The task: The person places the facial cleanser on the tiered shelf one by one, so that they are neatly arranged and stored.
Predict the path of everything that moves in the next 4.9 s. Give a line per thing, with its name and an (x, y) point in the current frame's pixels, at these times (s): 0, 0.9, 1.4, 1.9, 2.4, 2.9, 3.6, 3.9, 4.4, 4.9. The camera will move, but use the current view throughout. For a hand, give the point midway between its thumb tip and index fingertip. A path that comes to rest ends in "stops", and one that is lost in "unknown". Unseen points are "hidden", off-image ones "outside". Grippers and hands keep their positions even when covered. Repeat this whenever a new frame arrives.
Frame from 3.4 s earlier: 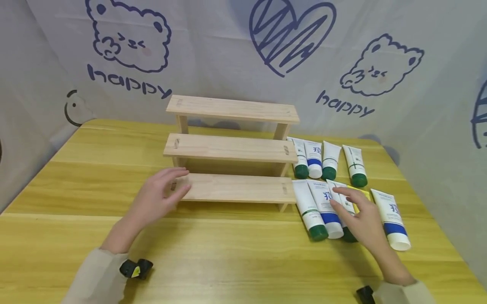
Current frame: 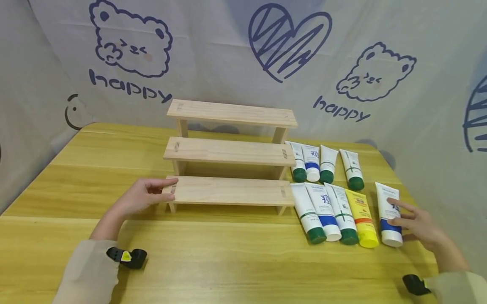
white and blue cleanser tube: (390, 215) (395, 196) (393, 176) (374, 165) (360, 157) (334, 151) (305, 144) (300, 140) (285, 126) (270, 103)
right hand: (376, 203) (379, 188) (380, 173) (368, 157) (354, 152) (330, 146) (304, 142) (299, 139) (284, 126) (270, 106)

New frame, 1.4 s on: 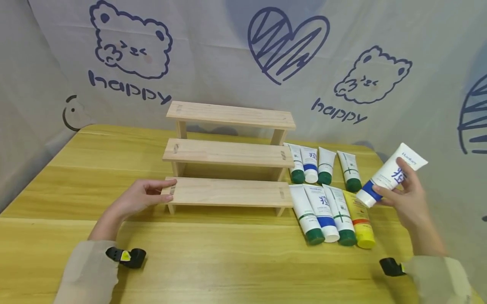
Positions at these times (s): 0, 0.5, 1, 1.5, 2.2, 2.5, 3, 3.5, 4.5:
white and blue cleanser tube: (390, 177) (371, 166) (357, 158) (332, 152) (303, 144) (299, 141) (284, 126) (269, 104) (235, 80)
right hand: (378, 174) (366, 159) (352, 153) (328, 147) (302, 143) (297, 140) (282, 127) (268, 107) (230, 88)

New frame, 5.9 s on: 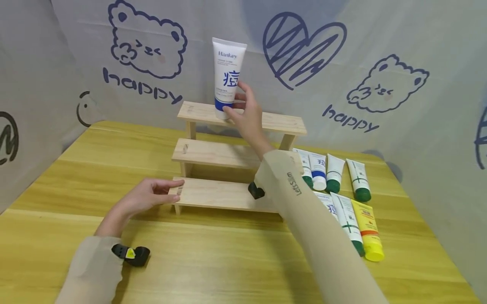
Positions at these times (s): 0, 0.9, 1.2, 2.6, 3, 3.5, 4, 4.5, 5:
white and blue cleanser tube: (227, 77) (208, 73) stops
right hand: (229, 97) (218, 97) (229, 101) (285, 131) (300, 143) (323, 160) (339, 174) (354, 189) (367, 209)

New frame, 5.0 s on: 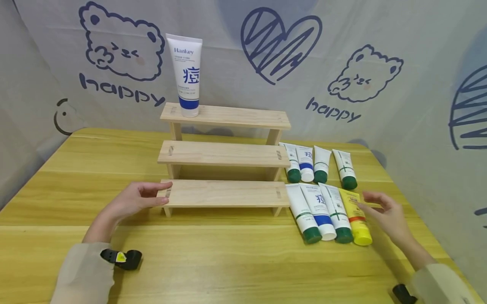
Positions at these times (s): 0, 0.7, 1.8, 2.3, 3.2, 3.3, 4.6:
yellow cleanser tube: (356, 217) (356, 217) (359, 211) (365, 203) (357, 190) (356, 187) (327, 157)
right hand: (353, 197) (347, 204) (346, 200) (352, 190) (348, 177) (346, 174) (328, 149)

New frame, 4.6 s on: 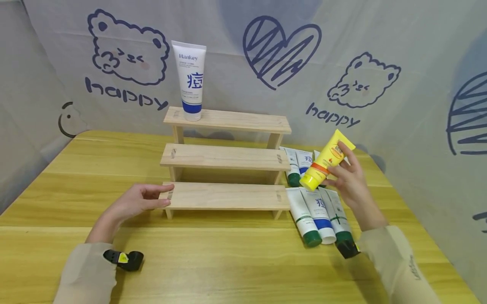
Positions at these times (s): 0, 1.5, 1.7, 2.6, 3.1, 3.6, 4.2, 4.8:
yellow cleanser tube: (326, 160) (287, 117) (280, 110) (255, 89) (246, 86) (236, 85) (230, 84) (231, 84)
right hand: (327, 153) (289, 116) (281, 109) (254, 91) (252, 86) (246, 83) (238, 84) (242, 93)

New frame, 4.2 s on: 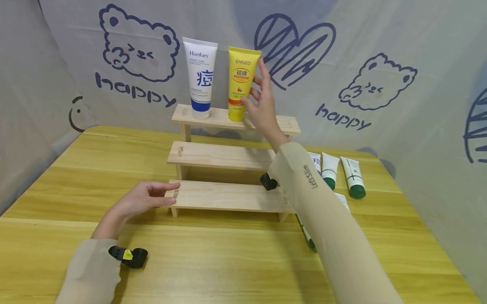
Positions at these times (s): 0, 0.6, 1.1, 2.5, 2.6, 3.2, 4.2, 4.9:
right hand: (249, 83) (252, 92) (264, 107) (293, 145) (295, 146) (311, 162) (332, 188) (341, 202)

